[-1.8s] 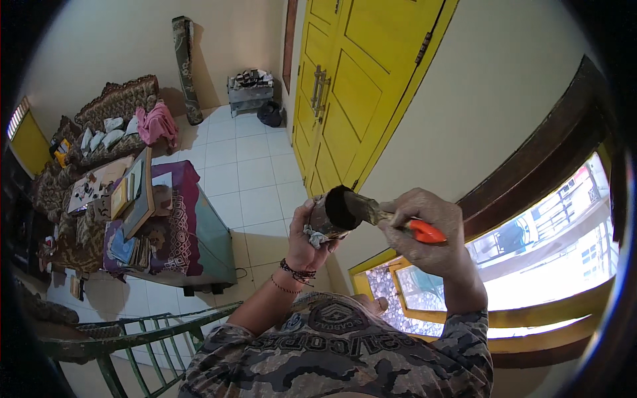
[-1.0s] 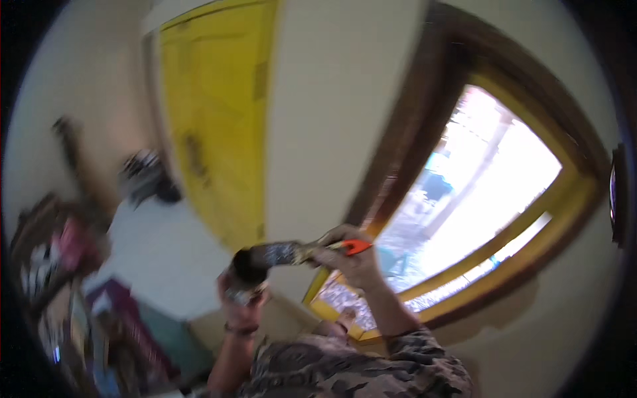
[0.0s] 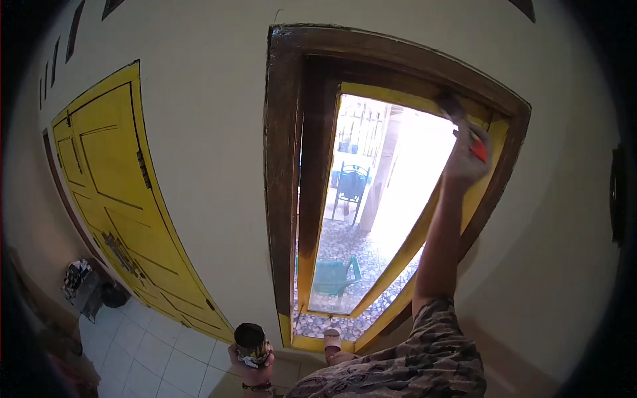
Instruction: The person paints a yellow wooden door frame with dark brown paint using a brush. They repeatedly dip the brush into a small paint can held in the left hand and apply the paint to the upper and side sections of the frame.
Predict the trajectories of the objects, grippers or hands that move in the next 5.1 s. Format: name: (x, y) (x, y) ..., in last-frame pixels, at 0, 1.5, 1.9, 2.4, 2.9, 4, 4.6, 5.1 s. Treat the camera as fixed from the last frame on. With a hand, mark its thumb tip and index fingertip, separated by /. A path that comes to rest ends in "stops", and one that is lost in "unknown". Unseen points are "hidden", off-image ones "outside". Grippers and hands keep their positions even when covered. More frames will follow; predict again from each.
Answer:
small paint can: (252, 344) (262, 342) (261, 341) (266, 342) (256, 343) (267, 351) (259, 350) (262, 344)
paintbrush with orange-tipped handle: (462, 125) (480, 131) (474, 132) (395, 120) (466, 136) (333, 123) (340, 119) (374, 103)
left hand: (233, 342)/(254, 337) (244, 340)/(268, 339) (245, 337)/(268, 335) (246, 341)/(272, 339) (241, 339)/(263, 338) (246, 349)/(272, 350) (242, 347)/(267, 348) (244, 342)/(271, 344)
right hand: (457, 122)/(464, 122) (475, 128)/(481, 127) (468, 131)/(473, 128) (391, 127)/(397, 119) (459, 138)/(465, 136) (328, 123)/(332, 118) (347, 120)/(351, 117) (368, 105)/(374, 99)

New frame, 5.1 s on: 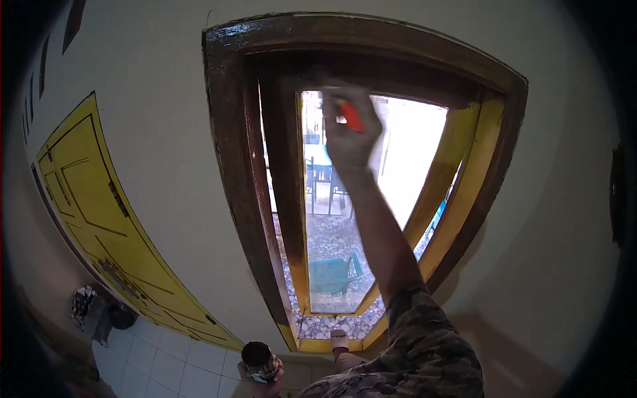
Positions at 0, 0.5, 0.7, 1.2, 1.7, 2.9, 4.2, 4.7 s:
small paint can: (259, 360) (253, 357) (259, 355) (263, 350) (268, 349) (277, 348) (280, 353) (282, 352)
paintbrush with orange-tipped handle: (335, 98) (395, 121) (472, 128) (467, 139) (488, 131) (506, 123) (475, 147) (470, 142)
left hand: (240, 360)/(267, 360) (236, 356)/(261, 351) (244, 354)/(266, 348) (244, 348)/(269, 344) (250, 346)/(272, 344) (259, 345)/(281, 346) (263, 348)/(283, 353) (265, 348)/(287, 351)
right hand: (329, 100)/(334, 93) (396, 122)/(397, 111) (454, 118)/(461, 117) (462, 138)/(469, 133) (483, 127)/(489, 126) (498, 117)/(502, 117) (470, 146)/(474, 142) (464, 144)/(470, 139)

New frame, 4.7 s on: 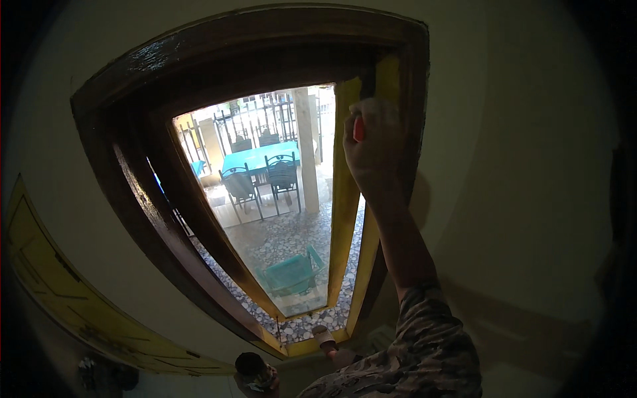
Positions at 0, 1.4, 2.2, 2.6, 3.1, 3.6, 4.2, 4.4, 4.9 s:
small paint can: (254, 370) (253, 373) (248, 378) (244, 381) (243, 390) (238, 387) (236, 395) (234, 396) (225, 386)
paintbrush with orange-tipped handle: (361, 111) (359, 119) (334, 115) (267, 128) (168, 165) (359, 114) (253, 154) (337, 153) (342, 133)
left hand: (236, 370)/(258, 368) (231, 374)/(254, 366) (227, 381)/(247, 371) (224, 386)/(242, 373) (224, 394)/(242, 381) (219, 392)/(238, 379) (218, 397)/(237, 384) outside/(234, 389) (208, 390)/(224, 377)
right hand: (356, 115)/(360, 108) (357, 118)/(361, 117) (319, 117)/(322, 112) (260, 129)/(258, 128) (164, 167)/(158, 164) (348, 108)/(357, 108) (260, 160)/(271, 152) (333, 159)/(342, 157) (333, 133)/(344, 132)

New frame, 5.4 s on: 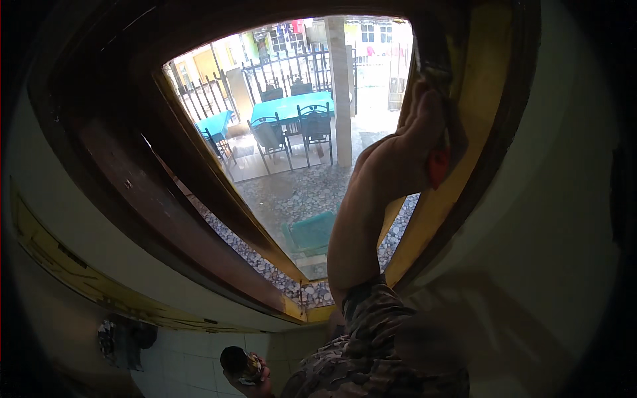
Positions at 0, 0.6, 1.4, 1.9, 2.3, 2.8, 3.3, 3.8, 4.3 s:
small paint can: (240, 363) (245, 366) (245, 365) (246, 364) (246, 367) (249, 366) (249, 362) (249, 364) (252, 370)
paintbrush with orange-tipped handle: (434, 98) (431, 96) (374, 88) (414, 97) (328, 102) (330, 97) (401, 81) (347, 89) (299, 100)
left hand: (222, 368)/(238, 353) (226, 369)/(245, 357) (226, 368)/(242, 354) (227, 368)/(244, 353) (228, 371)/(245, 356) (229, 371)/(246, 356) (228, 364)/(247, 351) (230, 369)/(248, 353) (232, 376)/(250, 359)
right hand: (425, 95)/(440, 95) (427, 101)/(430, 97) (365, 94)/(378, 91) (392, 102)/(402, 99) (333, 116)/(345, 112) (306, 113)/(331, 106) (403, 92)/(408, 84) (340, 96)/(360, 87) (276, 108)/(295, 110)

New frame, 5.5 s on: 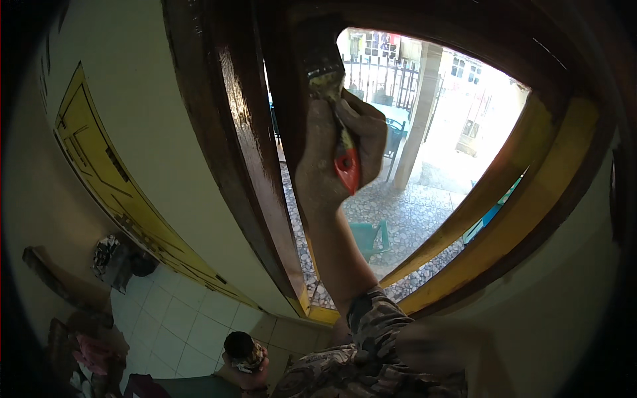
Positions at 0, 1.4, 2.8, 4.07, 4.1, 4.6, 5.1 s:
small paint can: (242, 350) (244, 350) (249, 346) (251, 355) (253, 354) (241, 366) (223, 384)
paintbrush with orange-tipped handle: (330, 99) (351, 105) (384, 118) (475, 336) (479, 338) (428, 336) (414, 356)
left hand: (220, 350)/(246, 340) (221, 348)/(249, 339) (226, 343)/(253, 337) (232, 349)/(264, 348) (233, 348)/(265, 347) (223, 360)/(250, 357) (205, 381)/(227, 375)
right hand: (334, 111)/(351, 113) (353, 109)/(365, 107) (390, 128)/(396, 127) (485, 314)/(475, 330) (492, 316)/(482, 332) (425, 317)/(432, 323) (412, 342)/(419, 348)

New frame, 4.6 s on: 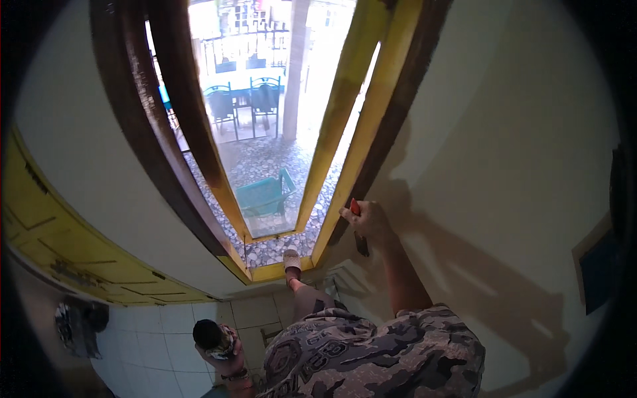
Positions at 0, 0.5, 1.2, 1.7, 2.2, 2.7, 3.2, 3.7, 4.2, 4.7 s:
small paint can: (212, 338) (212, 370) (226, 353) (262, 322) (243, 322) (246, 302) (263, 276) (282, 243) (292, 247) (311, 244)
paintbrush with orange-tipped handle: (358, 227) (363, 263) (363, 287) (388, 307) (389, 336) (387, 346) (393, 319) (400, 274) (371, 286) (406, 272)
left hand: (194, 341)/(214, 324) (195, 376)/(208, 358) (207, 360)/(226, 342) (236, 325)/(271, 308) (217, 312)/(255, 309) (224, 293)/(261, 289) (244, 271)/(275, 265) (258, 237)/(284, 231) (293, 254)/(282, 238) (291, 236)/(310, 234)
right hand: (345, 209)/(356, 215) (353, 252)/(364, 255) (359, 283)/(363, 282) (387, 303)/(388, 302) (386, 336)/(384, 335) (382, 345)/(383, 344) (389, 320)/(392, 319) (401, 274)/(401, 276) (373, 288)/(375, 286) (406, 273)/(410, 272)

